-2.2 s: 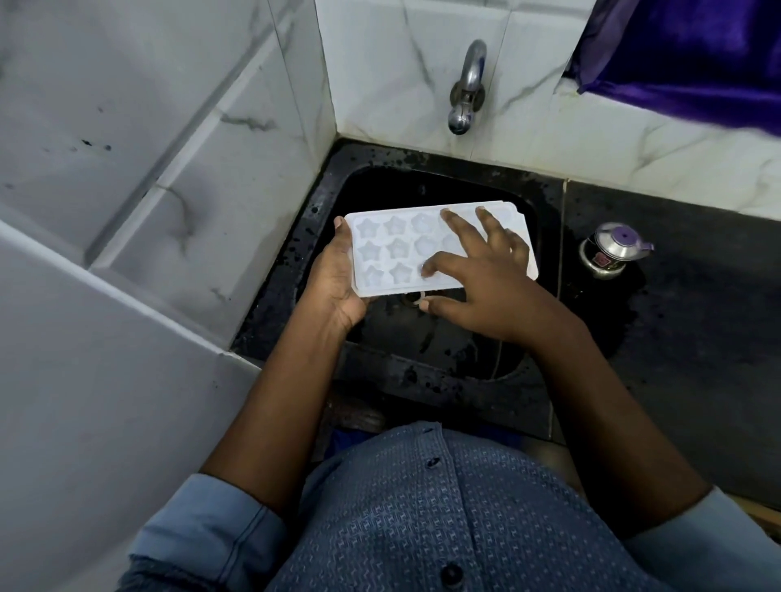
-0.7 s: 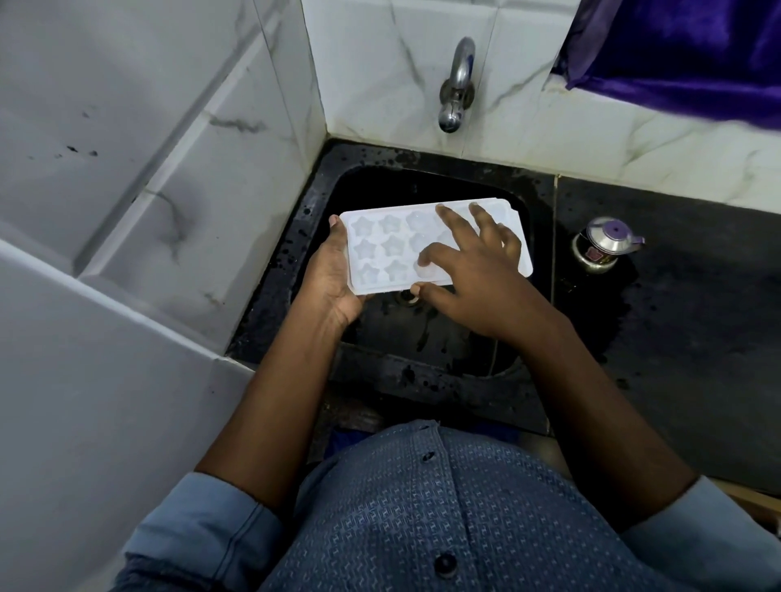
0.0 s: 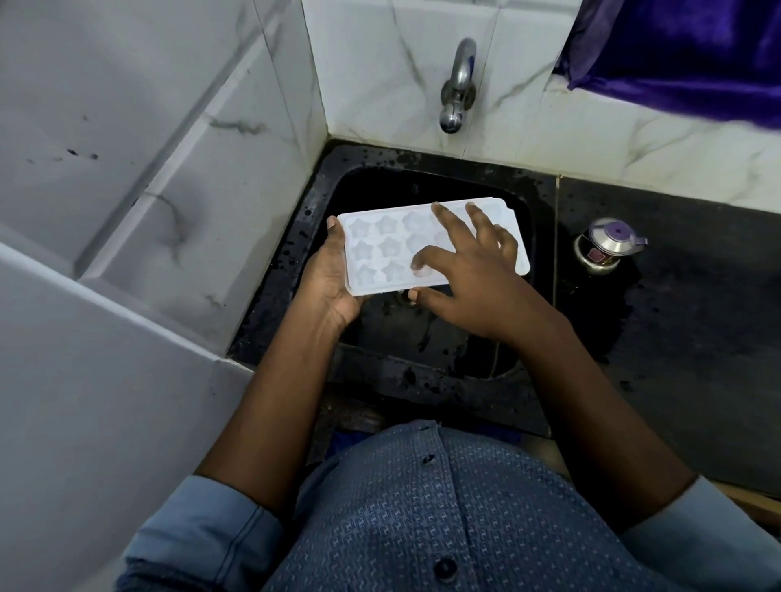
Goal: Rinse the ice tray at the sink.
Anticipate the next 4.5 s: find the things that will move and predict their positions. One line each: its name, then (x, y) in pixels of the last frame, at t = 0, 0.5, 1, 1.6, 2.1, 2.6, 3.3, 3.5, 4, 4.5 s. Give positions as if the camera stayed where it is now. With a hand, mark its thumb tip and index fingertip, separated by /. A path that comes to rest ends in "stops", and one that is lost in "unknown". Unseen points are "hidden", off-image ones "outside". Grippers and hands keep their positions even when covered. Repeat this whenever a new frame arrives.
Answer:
white plastic ice tray: (432, 245) (426, 244) (417, 243) (419, 244) (417, 240) (419, 244) (414, 242) (413, 241) (404, 239) (402, 248)
left hand: (333, 218)/(380, 230) (330, 211)/(375, 226) (323, 213)/(368, 224) (324, 212)/(370, 224) (321, 209)/(368, 221) (322, 214)/(368, 224) (316, 212)/(365, 223) (317, 211)/(364, 222) (311, 205)/(353, 215) (310, 212)/(352, 220)
right hand: (414, 291)/(416, 271) (408, 294)/(408, 272) (441, 278)/(443, 248) (426, 289)/(429, 266) (430, 282)/(433, 260) (423, 286)/(429, 270) (421, 282)/(425, 260) (434, 270)/(440, 237) (450, 287)/(460, 253) (430, 291)/(438, 265)

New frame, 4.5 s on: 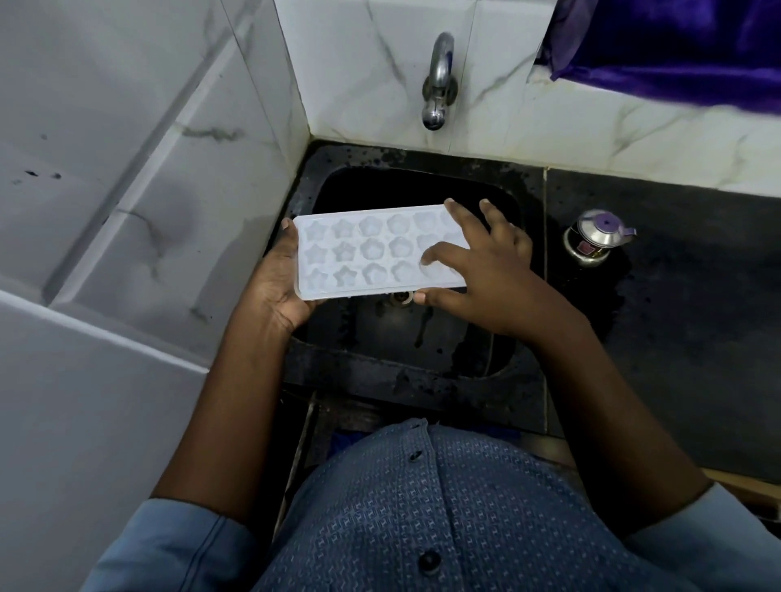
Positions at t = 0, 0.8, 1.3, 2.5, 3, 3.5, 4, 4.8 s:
right hand: (417, 296)/(424, 269) (420, 291)/(427, 274) (418, 293)/(426, 280) (461, 290)/(464, 260) (455, 294)/(455, 268) (457, 296)/(462, 281) (458, 292)/(458, 272) (453, 291)/(457, 271)

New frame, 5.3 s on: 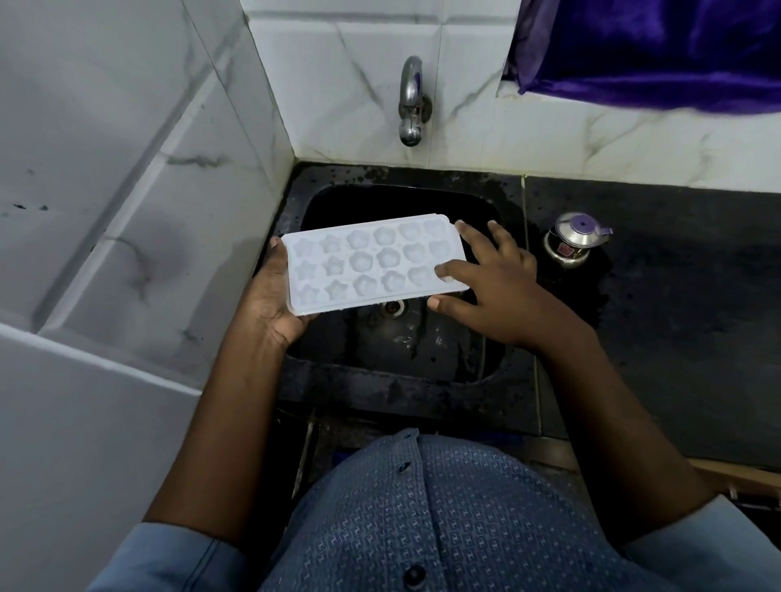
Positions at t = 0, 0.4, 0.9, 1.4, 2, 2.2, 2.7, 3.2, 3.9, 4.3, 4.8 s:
white plastic ice tray: (376, 264) (372, 258) (356, 246) (357, 234) (362, 231) (364, 231) (360, 224) (365, 228) (366, 215) (362, 208) (364, 209)
left hand: (277, 236)/(323, 243) (275, 236)/(321, 239) (261, 231)/(308, 231) (255, 217)/(301, 226) (272, 193)/(315, 214) (275, 191)/(317, 211) (297, 171)/(326, 195) (342, 175)/(348, 198) (382, 162)/(368, 188) stops
right hand: (431, 300)/(435, 280) (447, 278)/(447, 252) (449, 277)/(445, 270) (458, 236)/(452, 244) (454, 243)/(446, 219) (448, 244)/(443, 219) (447, 256)/(443, 230) (445, 262)/(445, 232) (440, 263)/(443, 232) (435, 271)/(436, 242) (436, 272)/(437, 245)

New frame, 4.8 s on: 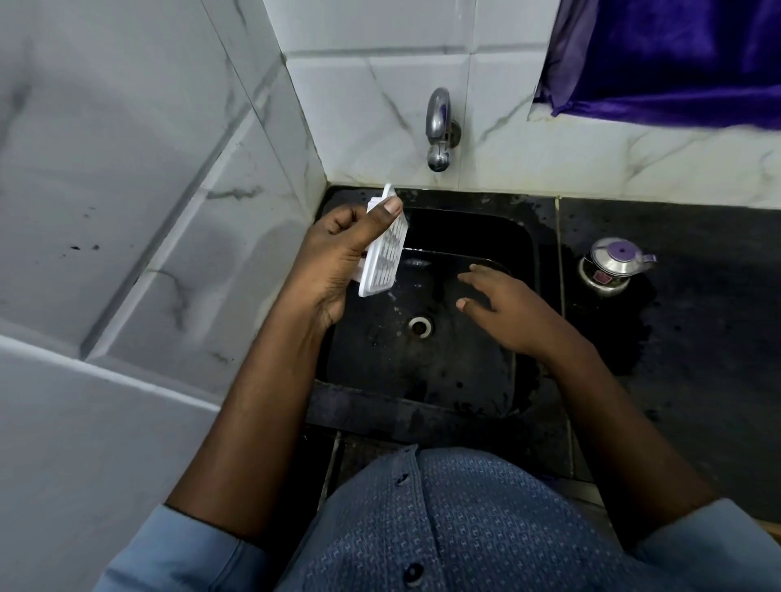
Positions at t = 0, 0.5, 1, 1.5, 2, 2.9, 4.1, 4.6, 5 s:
white plastic ice tray: (383, 247) (400, 237) (412, 215) (399, 209) (407, 210) (424, 251) (388, 237) (397, 221) (404, 215)
left hand: (401, 205)/(384, 227) (394, 211)/(399, 225) (331, 196)/(357, 190) (241, 182)/(304, 179) (261, 189)/(316, 173) (331, 211)/(373, 233) (301, 231)/(347, 235) (310, 213)/(358, 221) (319, 208)/(366, 212)
right hand: (459, 303)/(461, 275) (469, 228)/(482, 207) (528, 182)/(493, 188) (518, 186)/(497, 201) (513, 199)/(511, 202) (482, 206)/(478, 197) (435, 149)/(444, 160) (437, 156)/(442, 155) (460, 156)/(456, 179)

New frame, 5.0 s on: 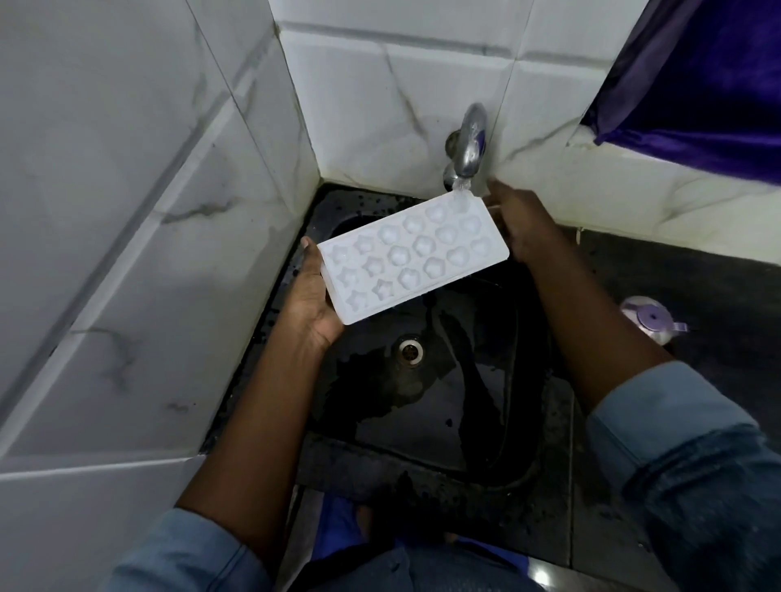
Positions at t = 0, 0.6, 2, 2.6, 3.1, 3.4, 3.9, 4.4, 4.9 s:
white plastic ice tray: (412, 253) (412, 257) (495, 242) (423, 251) (462, 253) (500, 255) (469, 238) (404, 233) (403, 232)
left hand: (310, 237)/(366, 243) (313, 234)/(368, 245) (402, 225)/(420, 233) (330, 240)/(341, 244) (367, 243)/(373, 243) (403, 233)/(406, 236) (366, 219)/(374, 221) (297, 216)/(309, 222) (298, 215)/(314, 221)
right hand: (485, 183)/(475, 208) (480, 186)/(474, 208) (568, 217)/(559, 224) (490, 234)/(482, 232) (535, 239)/(528, 234) (575, 247)/(570, 241) (544, 234)/(538, 228) (472, 237)/(462, 226) (476, 239)/(471, 220)

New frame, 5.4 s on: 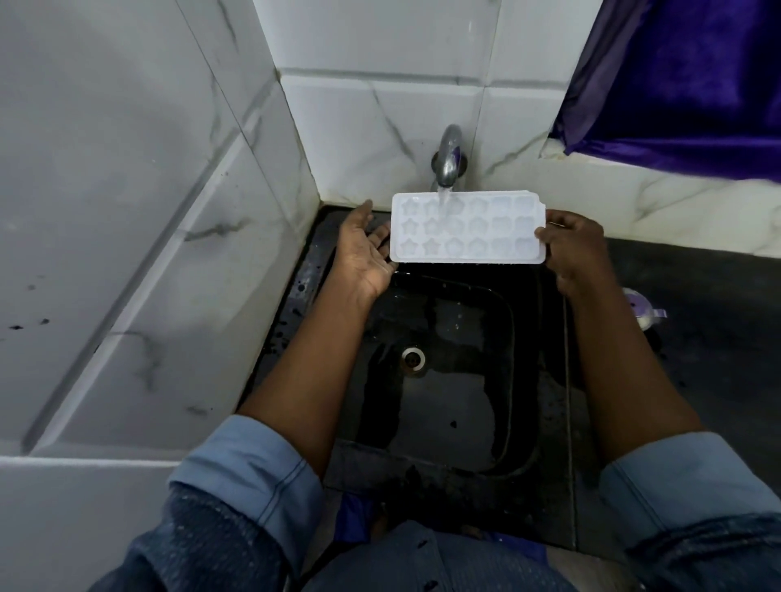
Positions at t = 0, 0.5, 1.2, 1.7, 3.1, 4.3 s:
white plastic ice tray: (467, 227) (483, 236) (404, 258) (379, 254) (431, 306) (409, 322)
left hand: (380, 203)/(387, 213) (392, 208)/(406, 218) (312, 253)/(321, 255) (293, 261)/(303, 261) (344, 287)/(377, 292) (308, 323)/(368, 328)
right hand: (535, 234)/(535, 218) (550, 238)/(547, 224) (470, 245)/(464, 237) (444, 234)/(439, 222) (501, 280)/(492, 270) (353, 401)/(353, 334)

